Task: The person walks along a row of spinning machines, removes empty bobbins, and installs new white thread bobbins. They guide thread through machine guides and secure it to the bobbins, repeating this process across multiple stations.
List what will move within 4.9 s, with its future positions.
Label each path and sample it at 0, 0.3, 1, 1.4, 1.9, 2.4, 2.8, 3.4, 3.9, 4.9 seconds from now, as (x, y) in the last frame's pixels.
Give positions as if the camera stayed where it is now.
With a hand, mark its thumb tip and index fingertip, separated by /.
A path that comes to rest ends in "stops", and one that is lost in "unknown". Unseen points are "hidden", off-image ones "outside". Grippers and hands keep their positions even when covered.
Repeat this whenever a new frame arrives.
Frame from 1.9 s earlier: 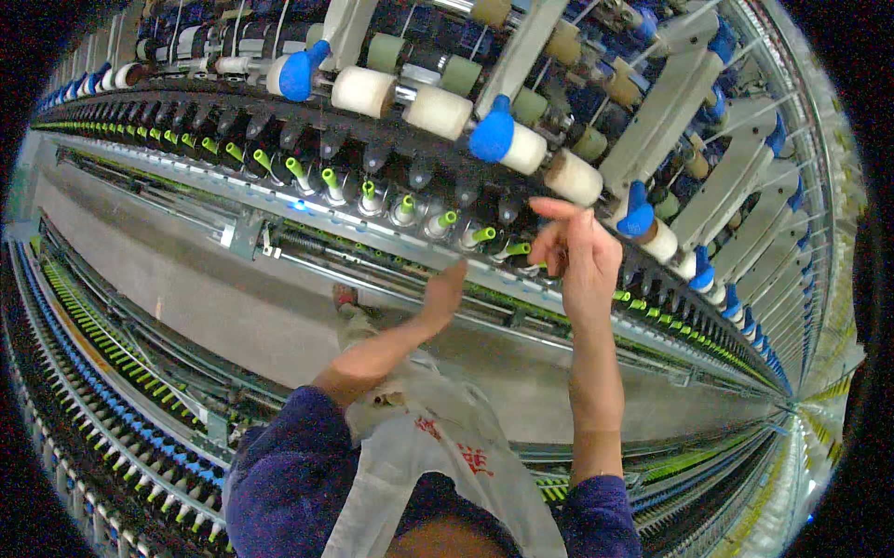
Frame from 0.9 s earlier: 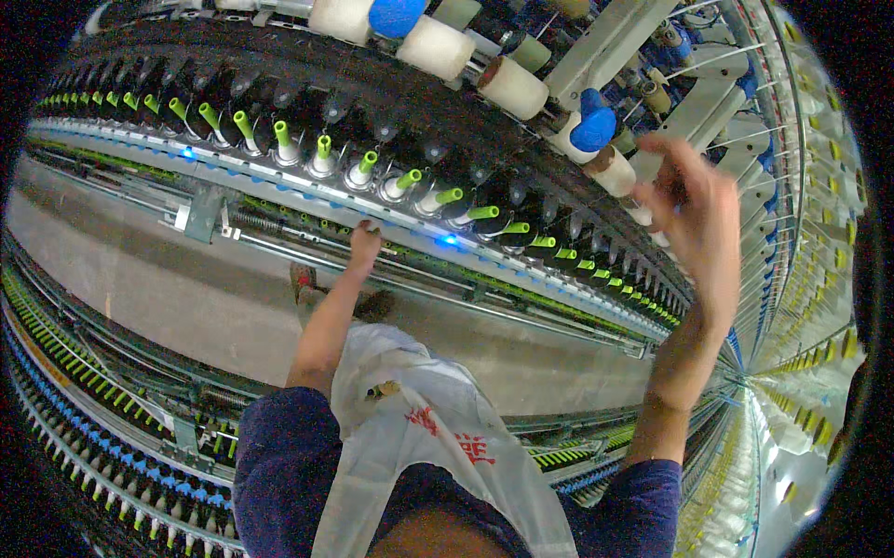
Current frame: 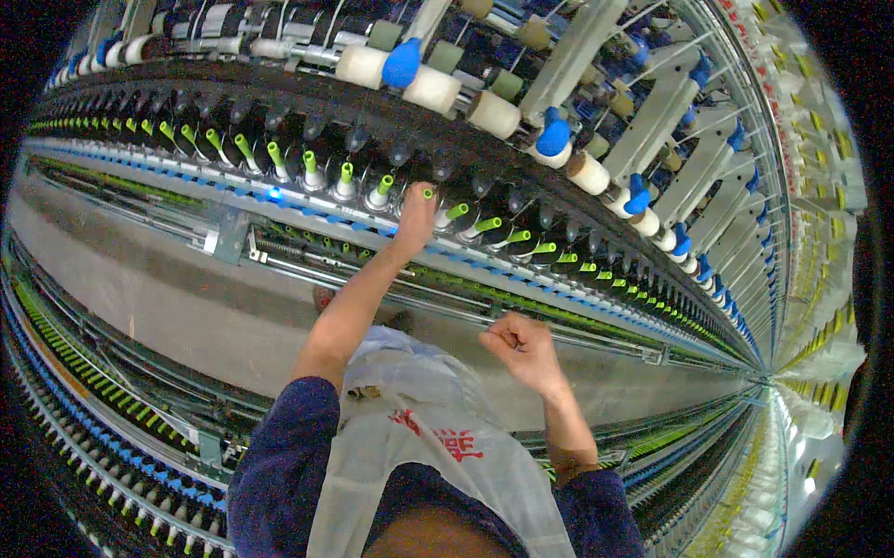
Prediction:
green bobbin with white yarn: (425, 198) (462, 210) (415, 221) (386, 241) (375, 190) (341, 208) (272, 263) (310, 257) (260, 283) (345, 218)
left hand: (438, 196)/(427, 177) (449, 143)/(462, 146) (403, 202)/(429, 178) (391, 177)/(404, 187) (361, 187)/(371, 139) (306, 202)/(329, 168) (294, 329)/(219, 219) (334, 308)/(269, 216) (269, 292)/(267, 269) (339, 219)/(340, 197)
right hand: (485, 337)/(493, 337) (477, 297)/(499, 265) (422, 215)/(416, 218) (440, 202)/(433, 214) (446, 232)/(382, 276) (419, 248)/(366, 270) (337, 266)/(323, 268) (317, 243)/(322, 247) (506, 232)/(504, 237) (423, 208)/(427, 204)

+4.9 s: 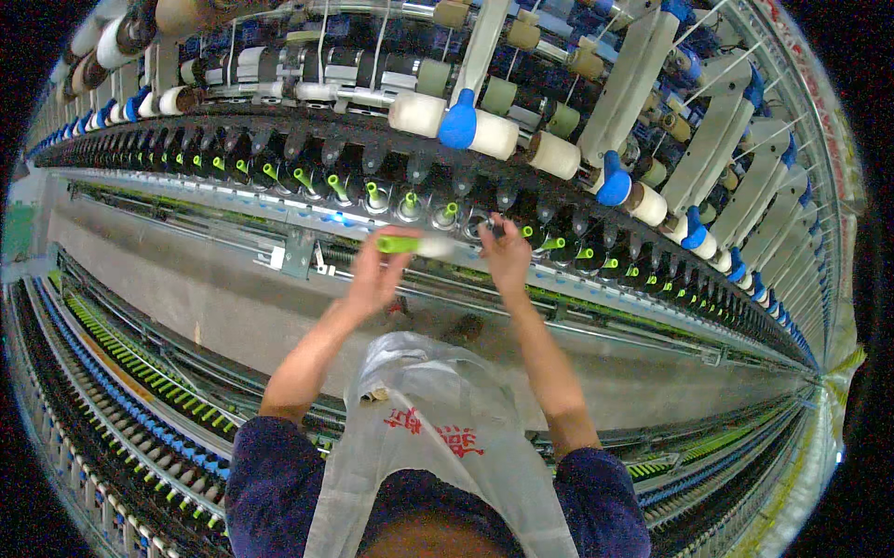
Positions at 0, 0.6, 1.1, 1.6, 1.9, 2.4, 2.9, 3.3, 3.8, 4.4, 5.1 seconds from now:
green bobbin with white yarn: (412, 246) (462, 219) (462, 219) (462, 219) (462, 219) (462, 219) hidden hidden hidden hidden hidden
left hand: (406, 250)/(406, 229) (461, 270)/(459, 264) (480, 290)/(474, 291) (542, 227)/(548, 224) (524, 240)/(530, 230) (344, 324)/(345, 312) (317, 260)/(315, 244) (296, 252)/(300, 240) (232, 323)/(250, 305) (233, 281)/(236, 284) (228, 268)/(231, 272)
right hand: (487, 227)/(491, 222) (572, 188)/(534, 197) (486, 259)/(487, 267) (586, 129)/(597, 122) (554, 228)/(568, 228) (427, 414)/(417, 398) (295, 353)/(298, 348) (244, 355)/(240, 348) (258, 310)/(258, 309) (274, 365)/(270, 359) (256, 288)/(273, 290)

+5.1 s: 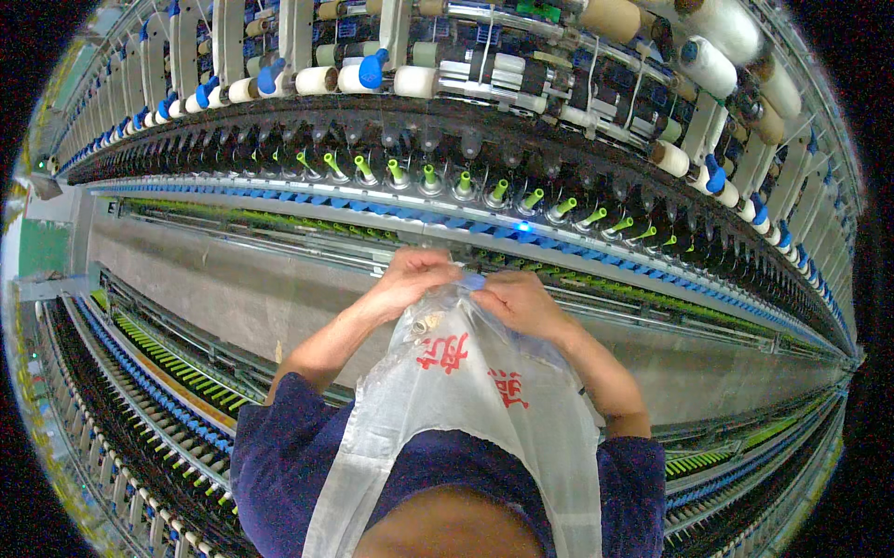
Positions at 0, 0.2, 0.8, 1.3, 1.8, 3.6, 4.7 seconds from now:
left hand: (454, 274)/(455, 278) (391, 262)/(398, 256) (487, 187)/(494, 163) (488, 153)/(497, 142) (486, 151)/(499, 141) (504, 146)/(496, 168) (524, 195)/(513, 219)
right hand: (490, 293)/(502, 295) (592, 271)/(588, 291) (542, 150)/(521, 146) (538, 130)/(526, 135) (524, 121)/(515, 136) (599, 168)/(593, 166) (565, 153)/(569, 150)

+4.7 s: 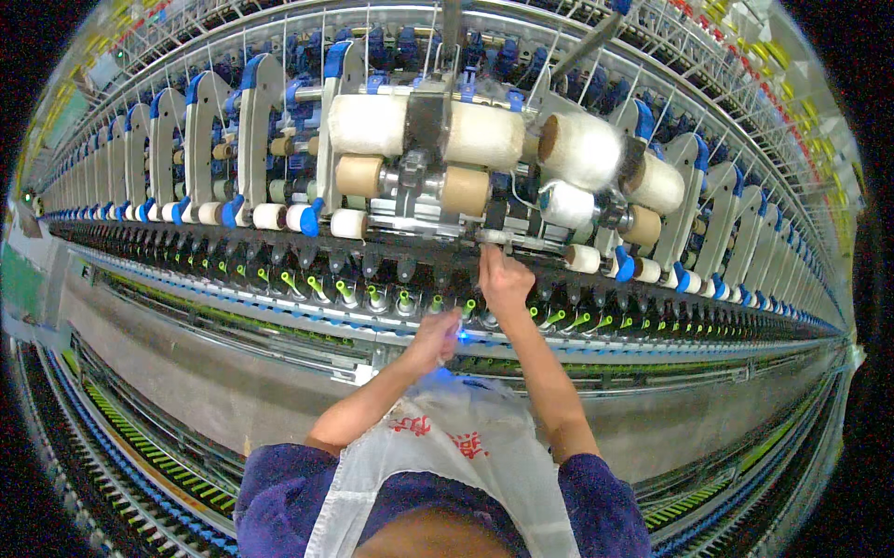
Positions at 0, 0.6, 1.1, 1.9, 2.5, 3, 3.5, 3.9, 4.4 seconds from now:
wad of white waste fibre: hidden hidden hidden hidden hidden (479, 317) (512, 269) (479, 284) (424, 304)
small metal blade tool: hidden hidden hidden hidden (502, 251) (539, 285) (541, 284) (527, 282) (474, 246)
left hand: (456, 308)/(447, 330) (462, 308)/(457, 320) (512, 273)/(521, 272) (466, 271)/(476, 285) (464, 257)/(477, 269) (480, 326)/(472, 326) (512, 249)/(508, 266) (480, 289)/(482, 292) (431, 308)/(432, 306)
right hand: (491, 264)/(494, 261) (494, 269)/(499, 271) (514, 273)/(515, 259) (526, 261)/(525, 263) (510, 266)/(507, 264) (539, 292)/(534, 290) (538, 290)/(537, 291) (527, 292)/(523, 289) (478, 247)/(480, 246)

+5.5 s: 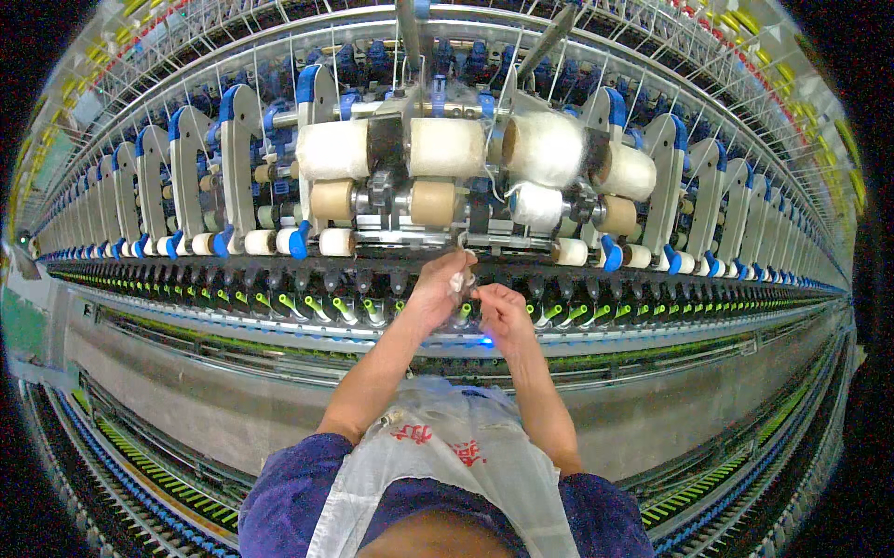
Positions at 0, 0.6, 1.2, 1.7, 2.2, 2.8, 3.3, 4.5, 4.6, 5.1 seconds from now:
wad of white waste fibre: (458, 282) (424, 319) (464, 280) (512, 231) (514, 227) (520, 222) (488, 241) (571, 249) (572, 268) (554, 290)
left hand: (457, 253)/(471, 258) (421, 285)/(422, 305) (517, 244)/(525, 249) (511, 203)/(525, 182) (513, 206)/(533, 192) (527, 205)/(543, 198) (500, 253)/(488, 226) (566, 232)/(558, 255) (585, 295)/(567, 301) (570, 301)/(559, 300)
right hand: (484, 288)/(477, 291) (468, 302)/(466, 301) (627, 309)/(658, 283) (540, 253)/(551, 235) (547, 250)/(551, 240) (581, 256)/(582, 249) (533, 351)/(526, 341) (447, 432)/(447, 425) (455, 438)/(449, 427) (509, 447)/(484, 421)

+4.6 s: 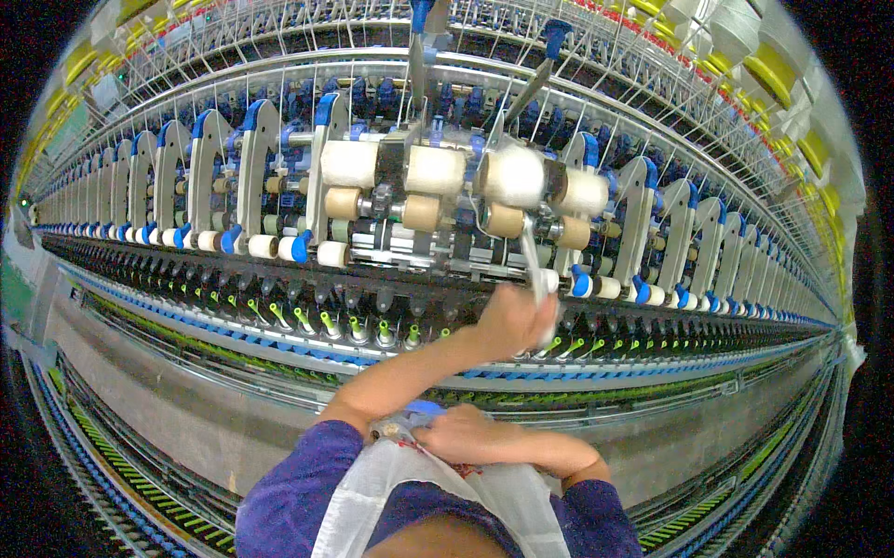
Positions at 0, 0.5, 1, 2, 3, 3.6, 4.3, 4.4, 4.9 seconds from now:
white double-ended clearer roller: (546, 183) (546, 183) (546, 183) (471, 324) (450, 333) (454, 317) (550, 179) stops
wad of white waste fibre: (542, 290) (524, 309) hidden hidden hidden hidden hidden hidden hidden
left hand: (552, 314)/(536, 320) (538, 319)/(529, 319) (473, 347)/(477, 339) (396, 252)/(474, 273) (383, 263)/(413, 272) (419, 277)/(425, 263) (462, 353)/(456, 354) (395, 396)/(398, 396) (406, 424)/(407, 425)
right hand: (427, 447)/(421, 438) (476, 446)/(453, 422) (598, 217)/(624, 155) (503, 333)/(489, 326) (470, 341)/(481, 319) (470, 339)/(484, 319) (590, 177)/(576, 185) (595, 162)/(582, 154) (559, 27)/(563, 13)

